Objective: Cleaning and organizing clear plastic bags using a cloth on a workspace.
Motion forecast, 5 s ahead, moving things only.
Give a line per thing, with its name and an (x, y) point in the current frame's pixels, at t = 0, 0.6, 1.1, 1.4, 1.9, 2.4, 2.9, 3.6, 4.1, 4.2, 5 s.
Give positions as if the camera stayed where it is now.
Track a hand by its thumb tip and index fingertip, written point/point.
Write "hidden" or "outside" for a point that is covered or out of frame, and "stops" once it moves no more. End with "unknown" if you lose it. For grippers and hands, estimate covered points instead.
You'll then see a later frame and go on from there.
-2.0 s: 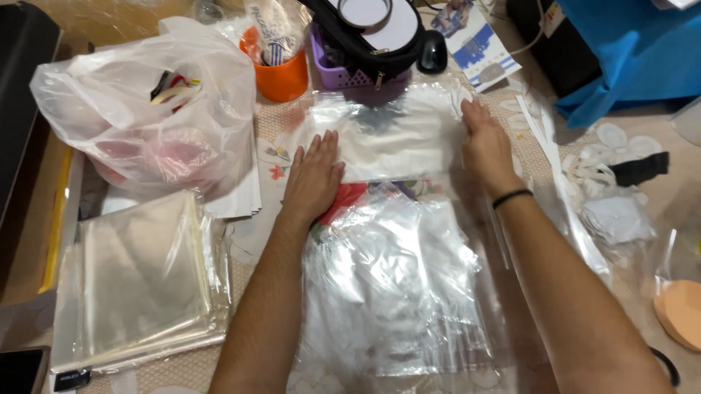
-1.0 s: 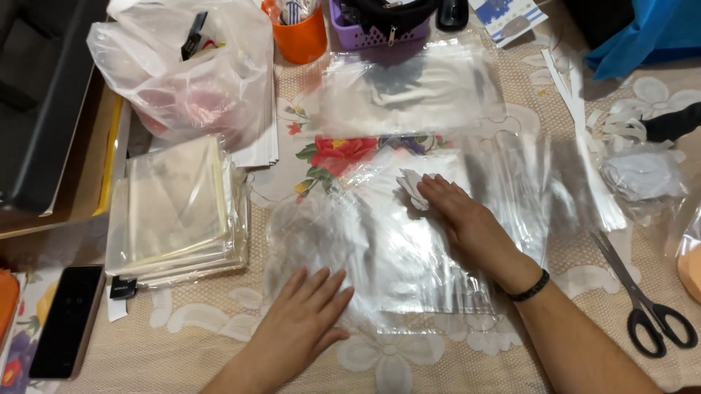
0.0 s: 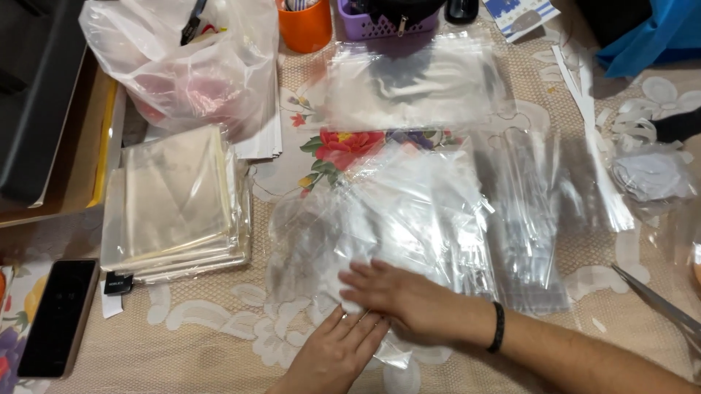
white wiping cloth: (353, 293) (364, 306) (413, 197) (383, 256) (315, 387) (371, 389) (529, 141) (547, 137) (541, 138) (543, 138) (566, 136)
clear plastic bag: (367, 239) (367, 239) (367, 239) (367, 239) (367, 239) (367, 239) (367, 239) (367, 239) (382, 230) (386, 227) (440, 73)
left hand: (364, 344)/(384, 324) (360, 346)/(380, 327) (375, 326)/(377, 292) (425, 194)/(414, 182) (419, 202)/(412, 185) (416, 203)/(419, 169) (412, 200)/(410, 190) (418, 200)/(429, 171) (409, 196)/(413, 190) (415, 181)/(418, 177) (376, 85)/(378, 74)
right hand: (375, 311)/(340, 289) (397, 322)/(358, 299) (443, 220)/(406, 190) (381, 240)/(392, 250) (323, 388)/(308, 383) outside/(364, 385) (554, 153)/(550, 131) (584, 148)/(579, 132) (575, 151)/(571, 133) (577, 151)/(573, 132) (588, 153)/(586, 137)

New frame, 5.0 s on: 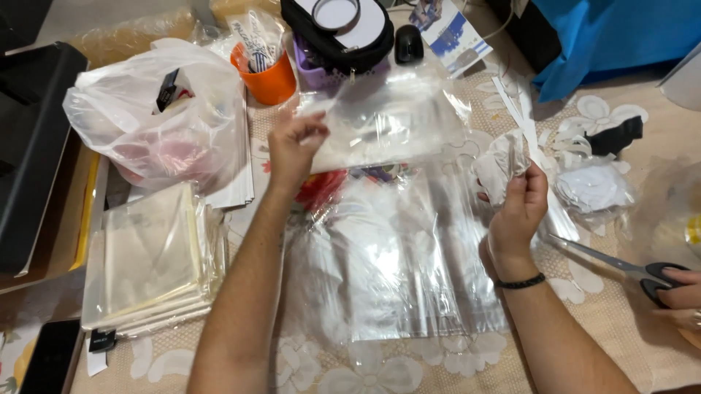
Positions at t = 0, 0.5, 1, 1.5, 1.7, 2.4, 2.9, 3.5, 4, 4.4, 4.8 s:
white wiping cloth: (504, 164) (465, 169) (335, 126) (366, 90) (337, 113) (393, 239) (417, 210) (338, 220) (308, 236) (312, 319) (349, 326)
left hand: (328, 135)/(328, 127) (299, 148)/(319, 136) (324, 147)/(324, 135) (325, 147)/(322, 127) (324, 147)/(319, 127) (312, 116)/(294, 100) (311, 382)/(319, 317) (324, 386)/(323, 364) (318, 385)/(322, 361) stops
right hand: (525, 179)/(522, 163) (479, 179)/(480, 158) (343, 144)/(329, 121) (376, 128)/(365, 102) (350, 144)/(334, 115) (412, 266)/(378, 236) (429, 246)/(407, 208) (354, 251)/(331, 223) (310, 256)/(306, 232) (338, 341)/(303, 325) (371, 344)/(336, 324)

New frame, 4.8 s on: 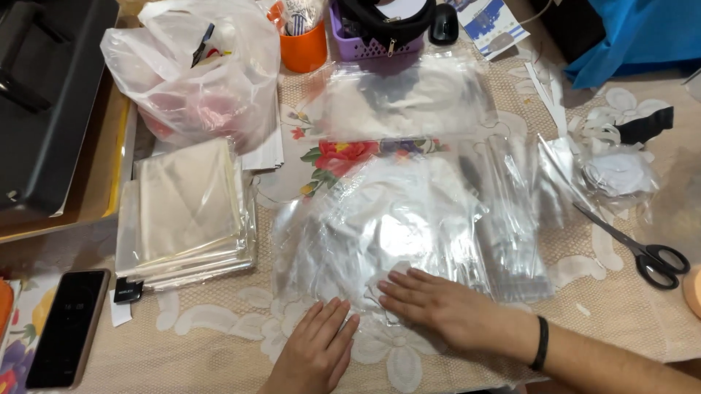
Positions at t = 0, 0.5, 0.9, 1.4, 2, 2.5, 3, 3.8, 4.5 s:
white wiping cloth: (394, 285) (380, 301) (367, 314) (351, 332) (488, 161) (477, 168) (464, 173) (538, 159) (505, 153)
clear plastic bag: (364, 241) (364, 241) (364, 241) (364, 241) (364, 241) (367, 254) (366, 263) (458, 82) (401, 98)
left hand: (351, 343)/(358, 321) (387, 208)/(394, 191) (417, 202)/(417, 192) (397, 216)/(415, 180) (392, 213)/(398, 191) (387, 195)/(386, 189) (374, 208)/(374, 207) (465, 3)/(473, 13) (339, 107)/(349, 116)
right hand: (416, 302)/(381, 282) (387, 225)/(359, 209) (335, 296)/(321, 292) (366, 335)/(347, 316) (504, 178)/(499, 157) (493, 185)/(484, 163) (481, 192)/(472, 171) (552, 173)/(553, 152) (514, 167)/(516, 145)

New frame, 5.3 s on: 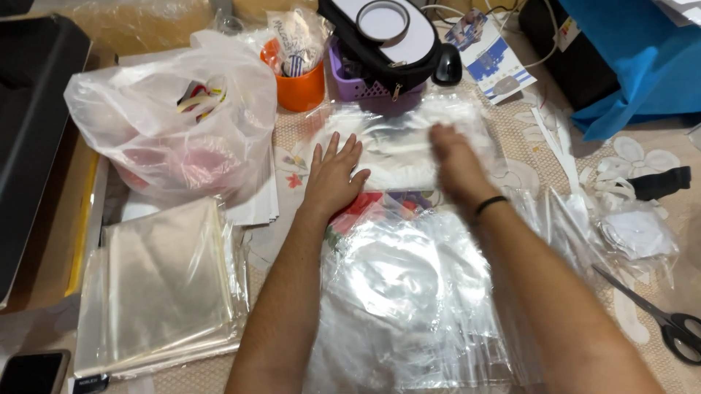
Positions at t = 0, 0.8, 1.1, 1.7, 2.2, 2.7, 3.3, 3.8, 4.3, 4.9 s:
white wiping cloth: (438, 131) (481, 115) (476, 177) (392, 315) outside (320, 376) (369, 380) (397, 286) outside outside
left hand: (368, 172)/(360, 144) (368, 173)/(359, 145) (362, 160)/(350, 126) (387, 126)/(347, 109) outside outside outside outside/(379, 368) (416, 266)/(404, 240) (391, 287)/(405, 248)
right hand: (436, 151)/(426, 129) (467, 138)/(465, 117) (483, 207)/(468, 175) (407, 341)/(381, 316) outside outside/(314, 370) (388, 391)/(362, 360) (437, 307)/(394, 281) outside outside

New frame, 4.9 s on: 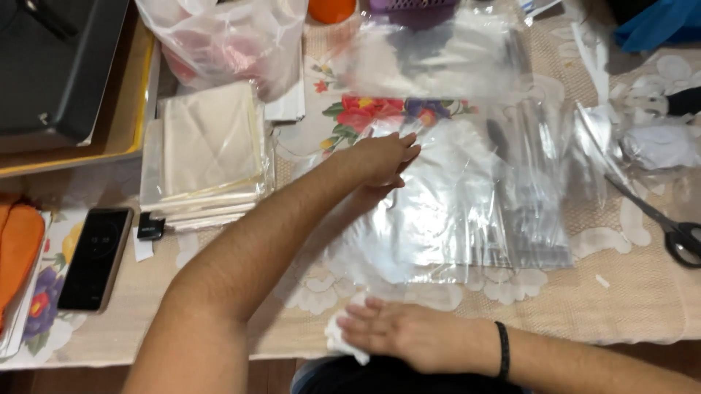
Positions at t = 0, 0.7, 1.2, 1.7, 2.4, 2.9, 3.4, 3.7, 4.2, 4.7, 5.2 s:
white wiping cloth: (347, 331) (489, 118) (487, 123) (508, 117) (594, 94) (551, 93) (505, 68) (404, 52) (524, 57) (465, 31) (442, 153)
clear plastic bag: (383, 219) (378, 210) (384, 207) (381, 172) (461, 31) (436, 56) stops
left hand: (400, 184)/(417, 152) (398, 158)/(397, 155) (400, 158)/(398, 154) (419, 80)/(425, 85) (413, 27)/(419, 23) (364, 61)/(385, 63) (396, 77)/(396, 52) (391, 74)/(392, 49) (395, 76)/(388, 47) (396, 78)/(387, 49) (388, 37)/(375, 18)
right hand: (378, 341)/(341, 324) (506, 136)/(503, 109) (503, 138)/(498, 113) (524, 129)/(524, 104) (603, 117)/(613, 89) (557, 112)/(567, 85) (512, 83)/(511, 53) (410, 70)/(410, 38) (509, 86)/(515, 52) (463, 65)/(455, 30) (474, 169)/(450, 138)

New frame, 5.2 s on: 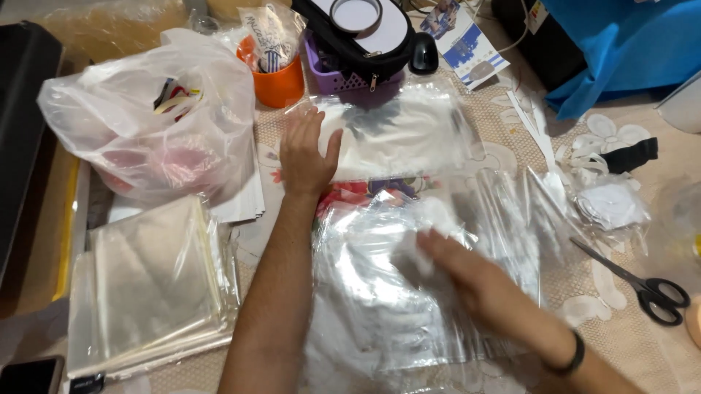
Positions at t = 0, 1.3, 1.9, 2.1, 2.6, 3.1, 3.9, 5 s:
white wiping cloth: (416, 252) (424, 232) (337, 229) (322, 344) (391, 197) (391, 218) (390, 253) outside
left hand: (341, 131)/(325, 112) outside outside outside outside (391, 245)/(381, 230) (352, 317)/(369, 254) (372, 289)/(390, 231)
right hand: (452, 265)/(421, 235) (433, 269)/(405, 238) (334, 250)/(333, 221) (350, 352)/(313, 336) (413, 220)/(387, 188) (360, 299)/(357, 298) (394, 287)/(384, 252) outside

